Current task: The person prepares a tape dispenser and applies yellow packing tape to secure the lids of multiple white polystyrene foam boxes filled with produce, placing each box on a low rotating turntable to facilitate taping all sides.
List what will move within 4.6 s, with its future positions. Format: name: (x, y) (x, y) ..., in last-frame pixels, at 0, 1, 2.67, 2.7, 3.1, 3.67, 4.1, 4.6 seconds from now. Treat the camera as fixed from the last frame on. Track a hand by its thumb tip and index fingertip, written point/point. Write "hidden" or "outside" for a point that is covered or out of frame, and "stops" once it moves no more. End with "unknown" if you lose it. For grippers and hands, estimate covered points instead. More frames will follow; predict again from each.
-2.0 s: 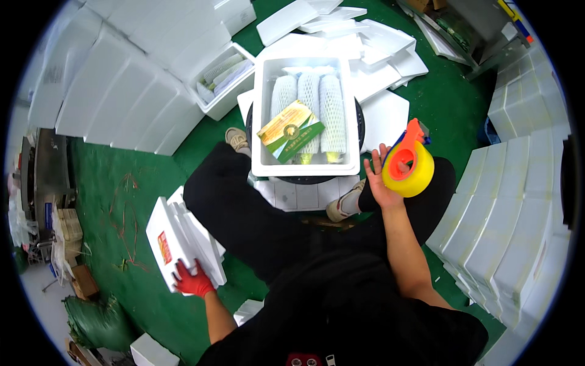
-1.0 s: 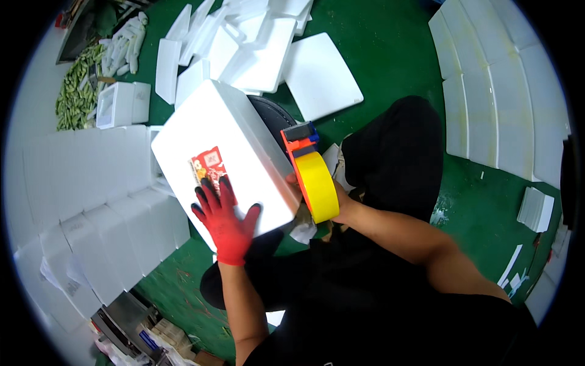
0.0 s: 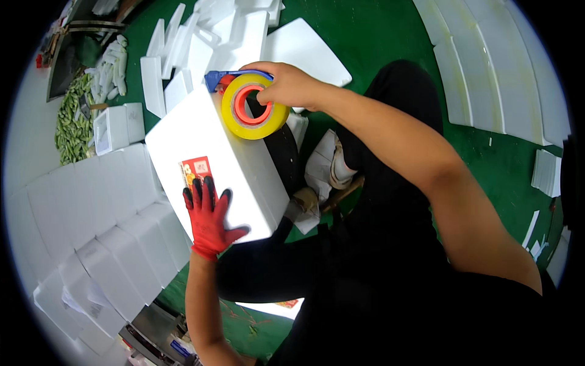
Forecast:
white foam box: (251, 174) (250, 168) (232, 167) (230, 171) (243, 173) (256, 155) (228, 157) (237, 148)
white foam lid with red label: (201, 169) (215, 179) (212, 177) (211, 181) (206, 177) (216, 174) (210, 170) (207, 167)
tape dispenser with yellow tape: (251, 103) (330, 207) (268, 93) (266, 97) (246, 115) (336, 228) (305, 211) (333, 228)
black round turntable: (274, 156) (252, 139) (246, 143) (246, 143) (246, 143) (279, 137) (264, 132) (261, 176)
left hand: (246, 230)/(226, 192) (154, 165)/(141, 158) (201, 195)/(170, 190) (213, 196)/(180, 185) (262, 215)/(237, 177) (257, 83)/(227, 64) (211, 75)/(205, 74) (221, 151)/(200, 133)
right hand: (262, 102)/(244, 77) (349, 214)/(337, 179) (273, 92)/(267, 63) (271, 94)/(265, 64) (252, 115)/(238, 89) (351, 230)/(331, 202) (317, 209)/(291, 188) (334, 218)/(297, 201)

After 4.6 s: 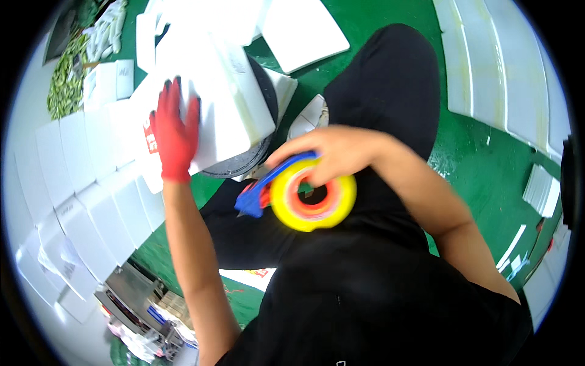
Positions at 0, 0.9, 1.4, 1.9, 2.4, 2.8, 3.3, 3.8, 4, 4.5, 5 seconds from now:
white foam box: (219, 101) (134, 118) (137, 139) (158, 127) (161, 108) (151, 135) (148, 118) (199, 105) (155, 132) (157, 119) (174, 133)
white foam lid with red label: (183, 114) (163, 138) (169, 173) hidden hidden hidden hidden (175, 141) (135, 161) (172, 142) (211, 125)
tape dispenser with yellow tape: (308, 192) (192, 27) (263, 47) (233, 92) (311, 196) (272, 218) (266, 47) (205, 15) (255, 41) (225, 71) (327, 184)
black round turntable: (238, 128) (220, 111) (220, 111) (220, 111) (225, 117) (218, 123) (231, 104) (231, 104) (231, 104) (231, 104) (250, 114)
left hand: (199, 98)/(180, 78) (142, 203)/(145, 174) (71, 203)/(55, 166) (144, 213)/(127, 123) (73, 143)/(76, 149) (111, 142)/(89, 126) (112, 181)/(117, 155) (144, 145)/(160, 117) (121, 146)/(114, 126) (179, 180)/(181, 112) (125, 115)/(116, 116)
right hand: (311, 181)/(272, 157) (184, 23)/(162, 31) (268, 45)/(270, 22) (249, 82)/(235, 54) (328, 202)/(313, 161) (283, 212)/(255, 187) (245, 56)/(224, 52) (205, 26)/(193, 30) (261, 43)/(251, 39) (239, 70)/(226, 44) (344, 190)/(330, 154)

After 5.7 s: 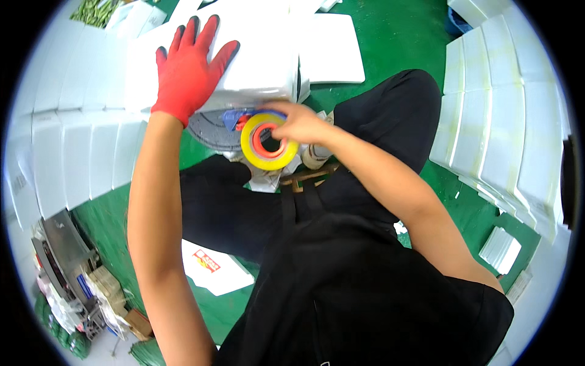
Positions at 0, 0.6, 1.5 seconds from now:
white foam box: (229, 59) (236, 110) hidden
white foam lid with red label: (216, 84) (202, 77) hidden
tape dispenser with yellow tape: (267, 139) (308, 90) hidden
left hand: (229, 49)/(212, 20) (115, 106)/(122, 100) (312, 70)/(313, 51)
right hand: (279, 139)/(265, 114) (317, 94)/(287, 98) unknown

